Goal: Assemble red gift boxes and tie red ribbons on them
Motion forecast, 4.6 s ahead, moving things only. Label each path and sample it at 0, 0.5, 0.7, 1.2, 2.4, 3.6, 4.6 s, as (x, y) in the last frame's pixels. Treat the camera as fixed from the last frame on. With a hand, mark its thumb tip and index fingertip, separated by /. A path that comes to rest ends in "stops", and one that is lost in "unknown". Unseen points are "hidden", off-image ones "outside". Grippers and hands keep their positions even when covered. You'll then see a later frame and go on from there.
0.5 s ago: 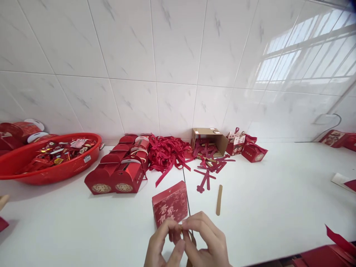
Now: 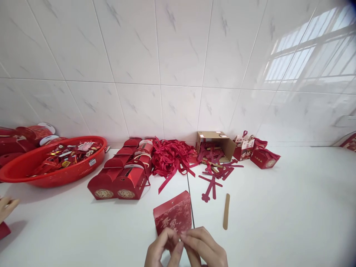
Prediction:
red floral-patterned gift box: (174, 214) (174, 214) (174, 214) (174, 214) (175, 224) (177, 238) (178, 234)
tan handle strap: hidden hidden hidden outside (171, 228) (158, 233) (159, 248)
right hand: (187, 242)/(180, 239) (187, 238)/(179, 233) (189, 239)/(179, 236) (187, 240)/(180, 235) (182, 217)/(182, 217) (181, 227)/(190, 225) (178, 251)/(185, 248)

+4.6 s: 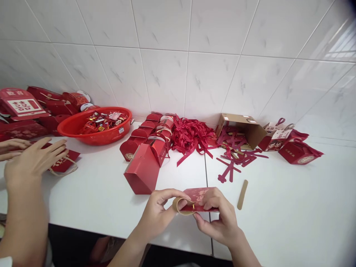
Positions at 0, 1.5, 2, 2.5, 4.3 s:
red floral-patterned gift box: (197, 200) (195, 197) (192, 197) (194, 199) (293, 160)
tan handle strap: (181, 206) (186, 215) (189, 211) (188, 214) (317, 145)
left hand: (187, 199)/(191, 201) (192, 210)/(195, 212) (192, 209)/(194, 197) (192, 212)/(188, 197) (139, 172)/(128, 169)
right hand: (197, 212)/(206, 212) (201, 211)/(198, 210) (205, 209)/(200, 213) (198, 215)/(194, 205) (223, 172)/(223, 159)

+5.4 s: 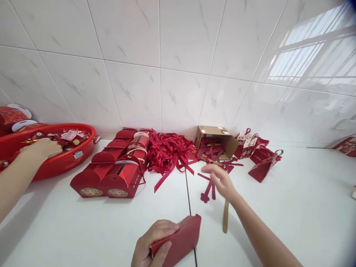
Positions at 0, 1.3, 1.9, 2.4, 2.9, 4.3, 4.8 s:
plain red gift box: (179, 239) (179, 247) stops
dark red handle strap: hidden (210, 168) outside outside outside outside outside
left hand: (168, 241)/(176, 234) (157, 249)/(152, 232) outside outside outside outside outside
right hand: (208, 170)/(203, 170) (212, 161)/(210, 158) outside outside outside outside outside

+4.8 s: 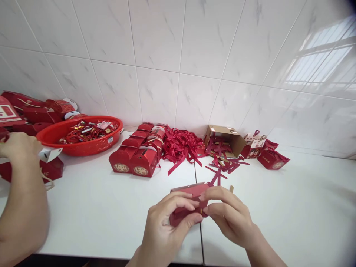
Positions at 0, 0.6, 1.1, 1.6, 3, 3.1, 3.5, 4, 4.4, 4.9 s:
dark red handle strap: (201, 212) (201, 214) hidden hidden (199, 215) (199, 217) (196, 222) (193, 229) (190, 235) (192, 241)
left hand: (199, 212)/(198, 211) (201, 215)/(202, 218) (200, 218)/(195, 225) (200, 217)/(195, 224) (196, 213)/(201, 217) (197, 213)/(201, 218) (196, 211)/(200, 216) (191, 214)/(195, 217) (192, 221)/(198, 209) (197, 242)/(196, 235)
right hand: (212, 208)/(205, 214) (216, 215)/(204, 220) (210, 226)/(200, 235) (212, 227)/(200, 234) (211, 215)/(200, 222) (210, 216)/(199, 221) (209, 216)/(199, 219) (207, 214)/(199, 217) (203, 221)/(199, 228) (197, 243)/(197, 245)

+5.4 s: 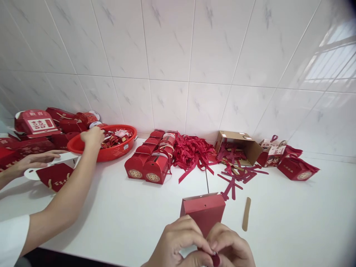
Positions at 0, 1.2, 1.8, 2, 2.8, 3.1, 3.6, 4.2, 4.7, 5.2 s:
plain red gift box: (203, 211) (203, 211) (203, 211) (203, 211) (203, 211) (203, 211) (203, 211) (203, 211) (203, 215) (202, 219)
dark red handle strap: (215, 259) (213, 257) (220, 265) (221, 255) outside outside outside outside (203, 229) (197, 220)
left hand: (216, 259)/(215, 258) (209, 229)/(208, 241) (214, 234)/(219, 239) (212, 237)/(218, 233) (206, 257)/(212, 262) (204, 249)/(210, 261) outside (199, 261)/outside (198, 203)/(184, 178) (196, 202)/(194, 211)
right hand: (214, 263)/(214, 252) (213, 240)/(213, 244) (220, 242)/(221, 246) (223, 243)/(222, 247) (213, 254)/(211, 255) (212, 253)/(210, 255) outside outside/(219, 262) (215, 219)/(216, 220) (210, 214)/(208, 214)

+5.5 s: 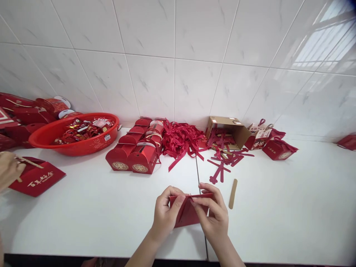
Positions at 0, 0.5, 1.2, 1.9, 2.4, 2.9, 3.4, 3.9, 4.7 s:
plain red gift box: (189, 209) (193, 208) (187, 216) (199, 212) (200, 215) (201, 216) (196, 221) (196, 223) (198, 225)
dark red handle strap: (185, 209) (186, 205) (181, 203) (187, 210) (189, 214) (191, 225) (191, 232) (191, 237) (192, 248)
left hand: (183, 194)/(182, 202) (188, 201)/(178, 188) (184, 194)/(180, 184) (185, 202)/(190, 205) (187, 206)/(194, 208) (189, 218)/(197, 223) (192, 239)/(195, 218) (191, 237)/(201, 220) (192, 236)/(203, 237)
right hand: (198, 201)/(192, 202) (199, 199)/(205, 199) (195, 228)/(201, 228) (202, 215)/(207, 214) (202, 216)/(208, 214) (201, 217)/(210, 218) (199, 222)/(208, 224) (200, 228)/(208, 230) (202, 241)/(194, 231)

